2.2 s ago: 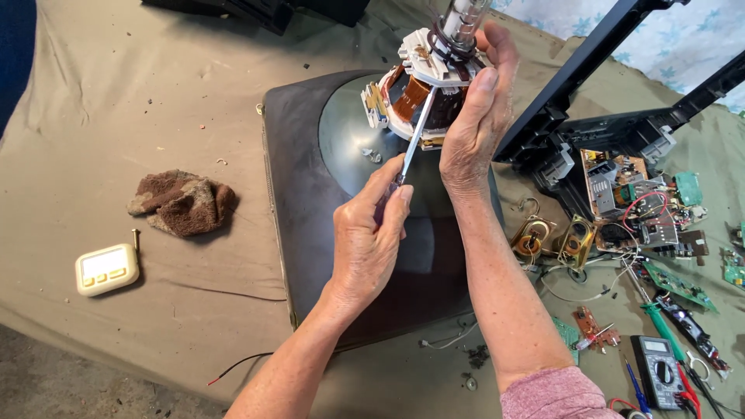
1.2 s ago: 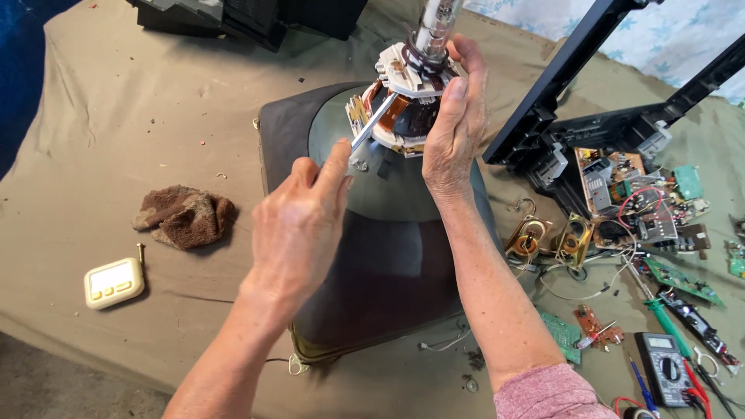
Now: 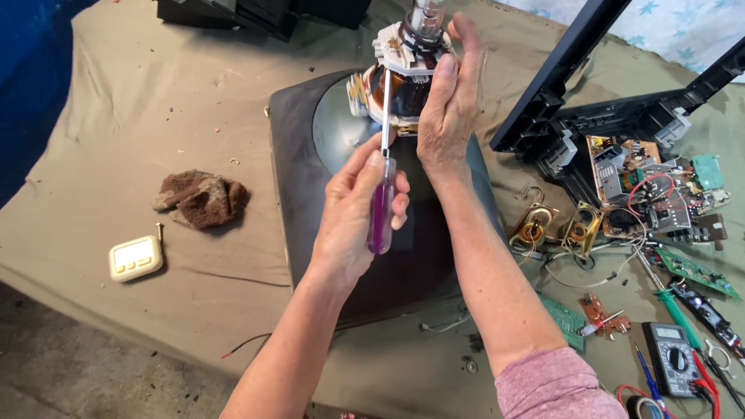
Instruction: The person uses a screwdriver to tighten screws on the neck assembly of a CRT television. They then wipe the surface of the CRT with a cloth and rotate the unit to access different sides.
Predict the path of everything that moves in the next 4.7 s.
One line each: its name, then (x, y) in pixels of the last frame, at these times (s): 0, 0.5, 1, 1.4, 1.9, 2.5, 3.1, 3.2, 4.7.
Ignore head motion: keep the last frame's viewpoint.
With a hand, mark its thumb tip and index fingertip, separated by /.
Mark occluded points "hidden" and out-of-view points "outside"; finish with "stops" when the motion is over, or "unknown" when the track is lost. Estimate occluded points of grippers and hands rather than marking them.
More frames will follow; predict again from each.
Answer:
purple-handled screwdriver: (384, 169) (376, 168) (389, 153) (430, 175) (493, 174) (479, 158) (512, 151) (535, 142) (509, 103)
left hand: (379, 155)/(389, 131) (375, 196)/(380, 170) (385, 176)/(393, 149) (435, 175)/(435, 152) (448, 134)/(430, 107) (414, 73)/(372, 27) (378, 71)/(370, 39) (379, 67)/(370, 36) (389, 65)/(389, 35)
right hand: (453, 62)/(461, 21) (474, 136)/(486, 106) (477, 142)/(488, 114) (484, 188)/(475, 175) (511, 217)/(506, 185) (484, 195)/(495, 179) (524, 190)/(525, 168) (552, 177)/(554, 150) (518, 131)/(520, 105)

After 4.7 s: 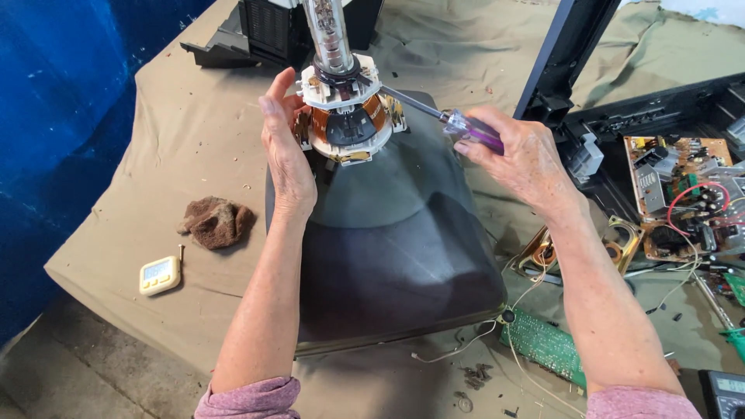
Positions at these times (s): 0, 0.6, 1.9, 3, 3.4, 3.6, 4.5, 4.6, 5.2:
purple-handled screwdriver: (449, 119) (471, 143) (349, 182) (344, 188) (360, 161) (392, 186) (313, 199) (301, 198) (369, 178)
left hand: (263, 104)/(294, 70) (255, 106)/(286, 73) (302, 113)/(281, 77) (296, 115)/(280, 82) (288, 118)/(277, 83) (287, 119)/(276, 84) (292, 115)/(276, 82) (290, 117)/(275, 83) (268, 108)/(258, 87)
right hand: (463, 148)/(463, 120) (479, 175)/(484, 160) (346, 215)/(340, 189) (348, 220)/(343, 200) (370, 197)/(348, 174) (409, 238)/(405, 181) (307, 230)/(306, 224) (287, 234)/(287, 219) (368, 218)/(377, 201)

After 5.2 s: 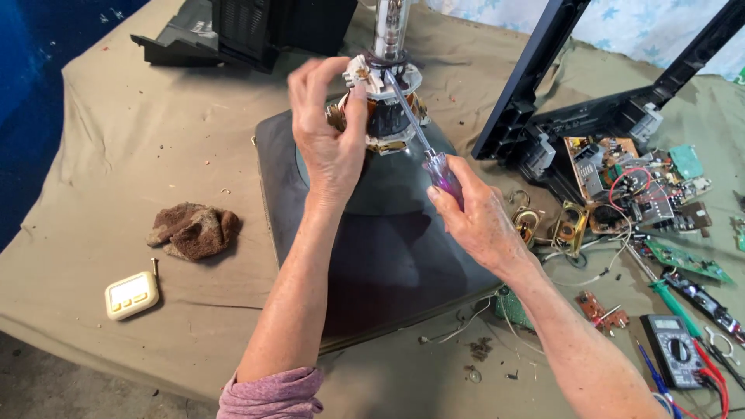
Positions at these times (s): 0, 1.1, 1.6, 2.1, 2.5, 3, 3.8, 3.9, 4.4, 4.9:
purple-handled screwdriver: (431, 156) (437, 165) (437, 138) (470, 163) (455, 160) (442, 155) (475, 148) (473, 151) (439, 160) (409, 170)
left hand: (355, 87)/(350, 66) (379, 39)/(382, 65) (369, 72)/(376, 69) (387, 62)/(391, 62) (379, 76)/(383, 65) (377, 93)/(382, 72) (387, 91)/(387, 79) (389, 90)/(388, 79) (387, 88)/(386, 80) (383, 95)/(382, 86)
right hand: (434, 192)/(435, 178) (445, 189)/(420, 183) (445, 171)/(451, 138) (479, 194)/(471, 198) (472, 183)/(438, 190) (446, 172)/(424, 171) (488, 181)/(484, 157) (483, 181)/(479, 161) (457, 182)/(422, 176) (418, 190)/(390, 180)

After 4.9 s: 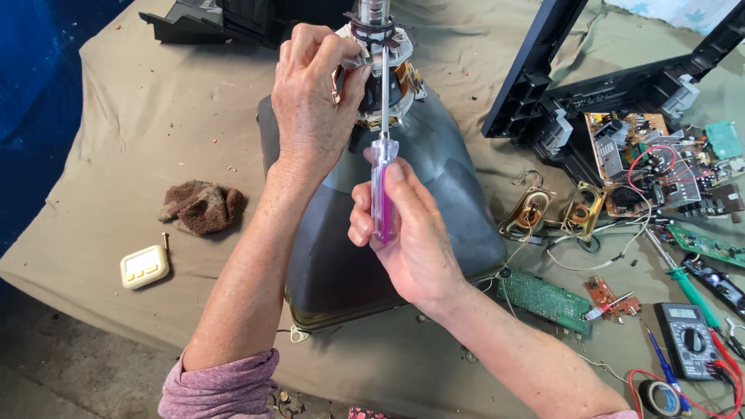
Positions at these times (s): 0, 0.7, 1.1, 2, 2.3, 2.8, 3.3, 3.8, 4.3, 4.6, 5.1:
purple-handled screwdriver: (384, 147) (434, 144) (424, 143) (420, 139) (425, 137) (494, 118) (490, 105) (457, 134) (479, 120) (451, 142) (470, 163)
left hand: (360, 66)/(356, 56) (360, 55)/(364, 43) (367, 45)/(375, 34) (345, 51)/(344, 27) (363, 77)/(330, 32) (366, 85)/(307, 42) (365, 86)/(309, 46) (367, 86)/(317, 48) (365, 86)/(341, 73) (359, 87)/(337, 83) (353, 103)/(339, 119)
right hand: (392, 167)/(366, 157) (442, 168)/(423, 159) (435, 164)/(416, 161) (432, 160)/(410, 150) (433, 165)/(417, 146) (508, 152)/(504, 112) (505, 133)/(503, 95) (464, 161)/(465, 127) (489, 146)/(491, 110) (455, 164)/(453, 142) (473, 183)/(473, 161)

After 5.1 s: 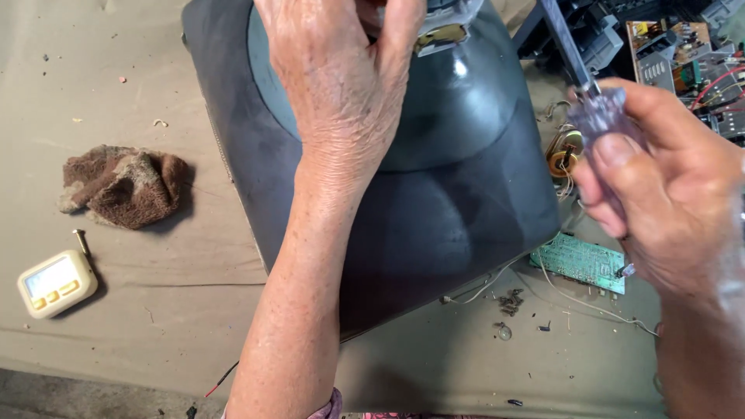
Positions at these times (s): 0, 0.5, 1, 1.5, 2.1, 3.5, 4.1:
purple-handled screwdriver: (591, 99) (645, 38) hidden hidden hidden hidden outside
left hand: outside/(366, 18) outside/(375, 16) outside outside outside outside outside
right hand: (604, 137)/(587, 96) (633, 86)/(631, 20) (556, 125)/(513, 106) (599, 125)/(515, 132) (721, 127)/(619, 134) (703, 73)/(664, 117) (652, 47)/(625, 94)

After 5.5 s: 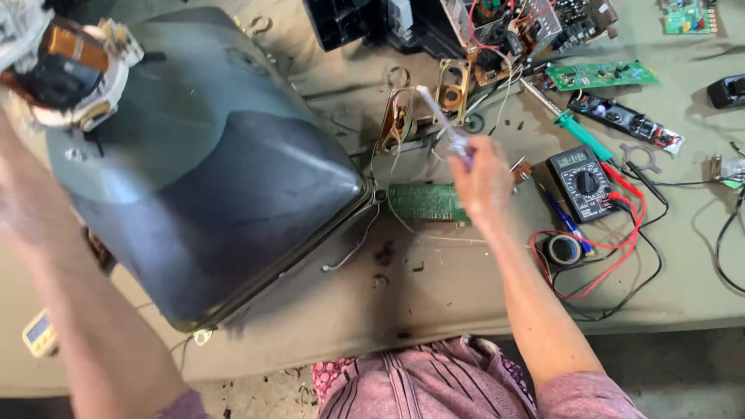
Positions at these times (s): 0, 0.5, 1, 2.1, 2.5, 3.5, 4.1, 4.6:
purple-handled screwdriver: (455, 139) (479, 164) (502, 187) stops
long green circuit board: (432, 203) (432, 203) (425, 205) (523, 185) (515, 186) (515, 186) (505, 161) (510, 110)
small brass-framed speaker: (398, 119) (398, 119) (398, 119) (598, 123) (614, 122) stops
white speaker wire: (365, 215) (365, 215) (365, 215) (365, 215) (365, 215) (416, 196) (392, 194) (390, 193)
right hand: (452, 155)/(464, 148) (485, 166)/(499, 159) (409, 124)/(429, 129) (618, 126)/(620, 127) (498, 111)/(505, 85) (435, 126)/(439, 114) (519, 193)/(526, 142) (519, 135)/(538, 90)

